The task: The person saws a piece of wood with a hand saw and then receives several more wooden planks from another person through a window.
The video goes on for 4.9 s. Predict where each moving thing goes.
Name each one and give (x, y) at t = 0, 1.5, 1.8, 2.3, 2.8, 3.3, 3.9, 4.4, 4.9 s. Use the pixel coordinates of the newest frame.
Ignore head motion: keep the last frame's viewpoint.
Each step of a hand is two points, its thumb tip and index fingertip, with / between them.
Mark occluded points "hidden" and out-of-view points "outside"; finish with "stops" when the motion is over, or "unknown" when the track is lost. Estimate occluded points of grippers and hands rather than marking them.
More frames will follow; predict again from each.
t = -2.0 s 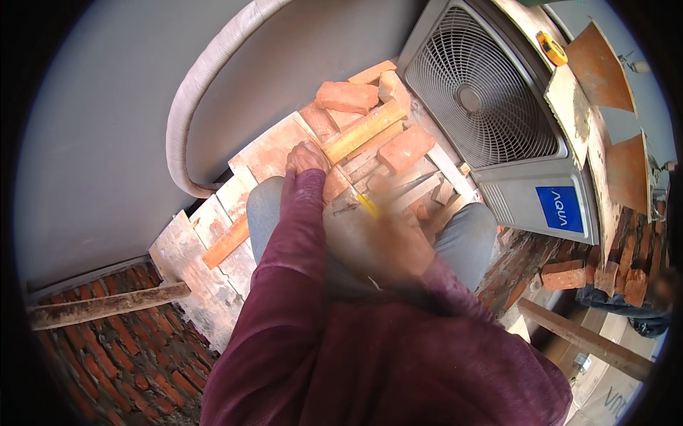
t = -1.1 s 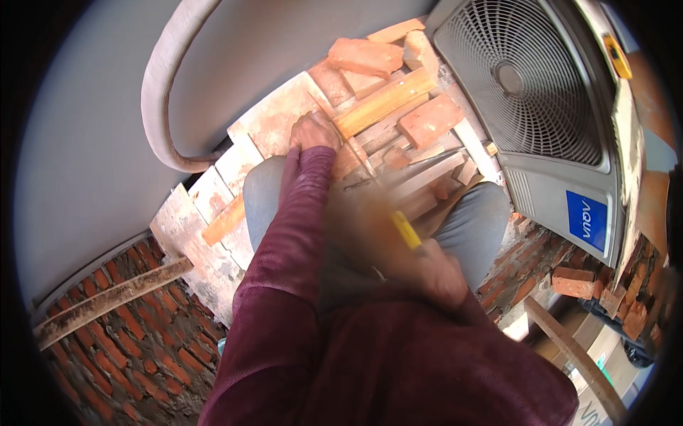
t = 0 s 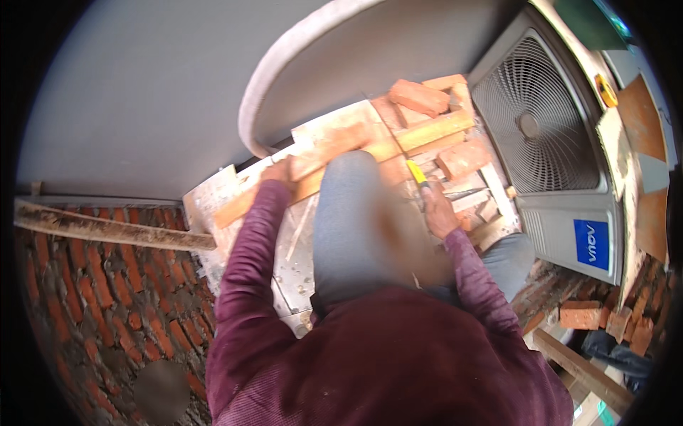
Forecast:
hand saw with yellow handle: (411, 164) (437, 157) (425, 163) (455, 208) (459, 211) (461, 219) (441, 170) (448, 164) (435, 163)
long yellowish wooden plank: (357, 155) (413, 149) (418, 149) (414, 142) (410, 142) (406, 139) (414, 135) (414, 136) (377, 158)
left hand: (295, 184)/(289, 156) (400, 150)/(394, 140) (405, 137)/(395, 133) (410, 142)/(403, 141) (406, 139)/(398, 140) (399, 134)/(394, 143) (410, 134)/(406, 143) (415, 130)/(410, 140) (329, 177)/(325, 179)
right hand: (426, 189)/(427, 187) (446, 185)/(443, 187) (441, 190)/(438, 194) (476, 252)/(473, 251) (485, 249)/(477, 243) (489, 254)/(481, 248) (463, 204)/(463, 206) (467, 192)/(465, 191) (453, 189)/(450, 184)

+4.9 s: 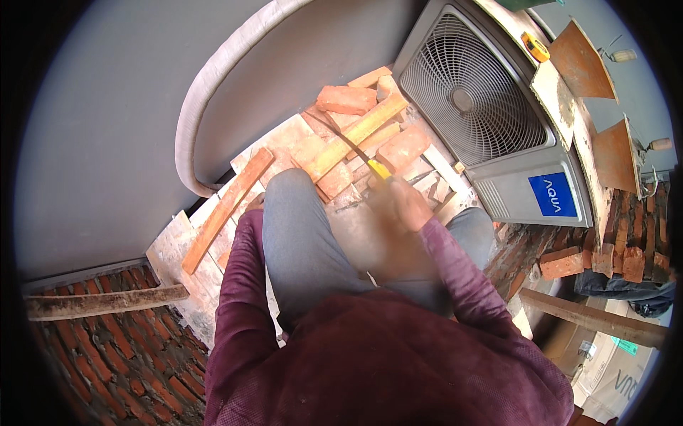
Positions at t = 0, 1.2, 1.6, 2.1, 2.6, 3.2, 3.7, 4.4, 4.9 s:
hand saw with yellow handle: (370, 162) (384, 196) (367, 170) (367, 162) (374, 176) (381, 181) (370, 174) (384, 178) (365, 153)
long yellowish wooden plank: (315, 170) (346, 158) (341, 154) (341, 154) (340, 160) (315, 163) (336, 150) (335, 162) (343, 161)
left hand: (275, 200)/(271, 203) (336, 141)/(333, 148) (330, 135)/(327, 145) (330, 136)/(326, 146) (333, 140)/(328, 149) (340, 146)/(334, 152) (326, 144)/(318, 148) (331, 144)/(326, 153) (337, 143)/(332, 152)
right hand: (394, 183)/(391, 178) (412, 235)/(412, 231) (391, 206)/(393, 201) (393, 194)/(394, 192) (396, 208)/(396, 205) (393, 203)/(392, 192) (383, 182)/(382, 174) (407, 207)/(405, 207) (388, 174)/(385, 176)

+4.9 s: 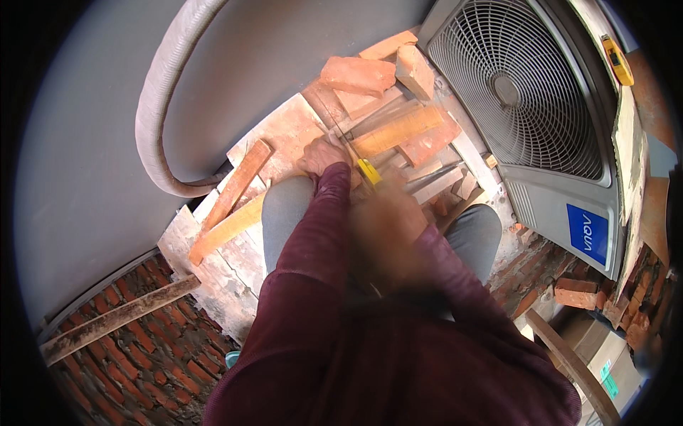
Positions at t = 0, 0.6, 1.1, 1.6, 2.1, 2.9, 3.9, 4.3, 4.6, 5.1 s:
hand saw with yellow handle: (361, 162) (373, 197) (374, 206) (394, 220) (393, 226) (370, 160) (369, 164) (354, 147) (394, 216) (395, 208)
long yellowish wooden plank: (341, 153) (332, 159) (327, 158) (332, 156) (330, 157) (350, 149) (343, 158) (339, 143) (332, 156) (334, 154)
left hand: (334, 134)/(329, 143) (323, 136)/(319, 146) (318, 136)/(313, 143) (322, 134)/(317, 143) (320, 137)/(315, 146) (345, 127)/(340, 137) (345, 136)/(339, 141) (329, 122)/(325, 132) (321, 132)/(317, 142) (326, 129)/(323, 140)
right hand: (388, 192)/(385, 190) (403, 239)/(398, 237) (403, 250)/(399, 249) (427, 263)/(418, 260) (428, 268)/(418, 262) (394, 190)/(393, 195) (390, 197)/(382, 200) (377, 172)/(378, 171) (430, 264)/(422, 257) (431, 249)/(421, 247)

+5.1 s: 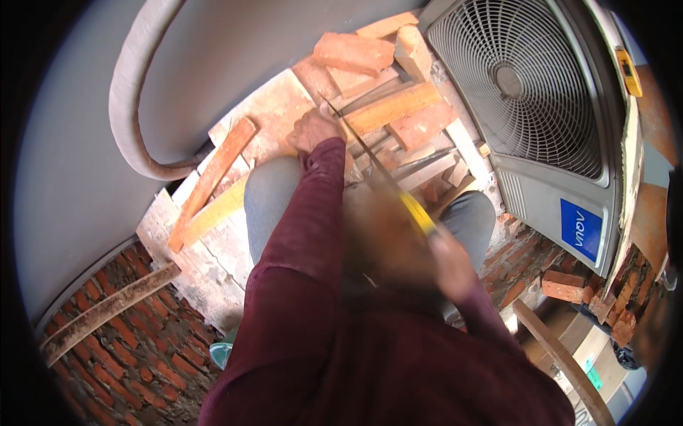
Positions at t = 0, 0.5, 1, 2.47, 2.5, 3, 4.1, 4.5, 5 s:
hand saw with yellow handle: (402, 194) (414, 203) (399, 179) (377, 152) (392, 172) (383, 171) (384, 138) (424, 228) (436, 246)
long yellowish wooden plank: (333, 131) (334, 129) (335, 129) (340, 131) (339, 133) (334, 132) (355, 129) (330, 138) (329, 136)
left hand: (327, 103)/(322, 115) (329, 101)/(325, 114) (328, 105)/(324, 115) (334, 99)/(328, 111) (332, 98)/(327, 109) (327, 103)/(321, 110) (353, 102)/(346, 106) (327, 110)/(319, 116) (325, 111)/(318, 114)
right hand: (438, 240)/(426, 237) (452, 252)/(437, 249) (440, 224)/(427, 223) (420, 195)/(411, 197) (432, 214)/(421, 212) (421, 217)/(411, 213) (409, 174)/(401, 175) (456, 260)/(438, 265) (475, 301)/(455, 295)

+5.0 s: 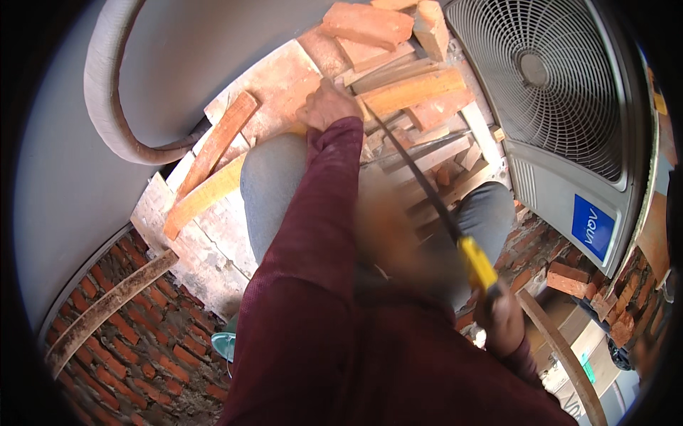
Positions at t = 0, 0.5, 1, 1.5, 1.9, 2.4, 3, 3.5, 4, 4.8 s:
hand saw with yellow handle: (461, 239) (463, 240) (470, 240) (396, 115) (414, 167) (429, 185) (404, 115) (404, 131) (376, 114) (365, 122)
long yellowish wooden plank: (344, 111) (342, 110) (348, 109) (360, 103) (351, 107) (350, 109) (371, 101) (366, 109) (357, 132) (339, 133)
left hand: (340, 83)/(332, 86) (338, 84)/(328, 89) (344, 80)/(334, 84) (351, 70)/(340, 74) (347, 82)/(337, 85) (345, 82)/(338, 85) (367, 69)/(356, 71) (363, 84)/(353, 85) (369, 98)/(354, 80) (329, 156)/(317, 116)
right hand: (499, 301)/(475, 292) (510, 294)/(482, 291) (507, 291)/(481, 284) (425, 164)/(418, 160) (451, 222)/(442, 217) (461, 240)/(449, 233) (442, 176)/(433, 171) (432, 177)/(424, 179) (384, 132)/(385, 117) (368, 150)/(375, 126)

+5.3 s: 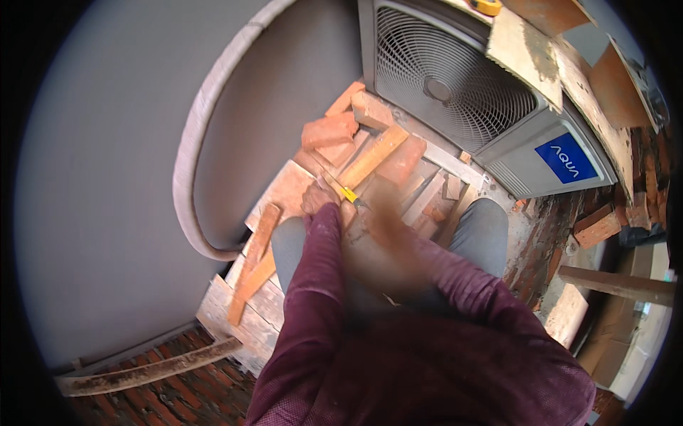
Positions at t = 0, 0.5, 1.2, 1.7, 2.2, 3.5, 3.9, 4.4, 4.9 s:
hand saw with yellow handle: (346, 192) (352, 185) (346, 188) (344, 191) (344, 200) (376, 200) (341, 174) (338, 164) (334, 162)
long yellowish wooden plank: (333, 191) (340, 190) (316, 210) (320, 203) stops
left hand: (322, 178)/(319, 185) (330, 172)/(328, 183) (322, 174)/(303, 170) (154, 122)/(108, 112) unknown
right hand: (364, 212)/(369, 204) (382, 205)/(384, 204) (367, 203)/(369, 202) (367, 212)/(371, 205) (367, 235)/(366, 218) (395, 229)/(401, 231) (362, 198)/(372, 192) (348, 201)/(355, 195) (350, 188)/(356, 182)

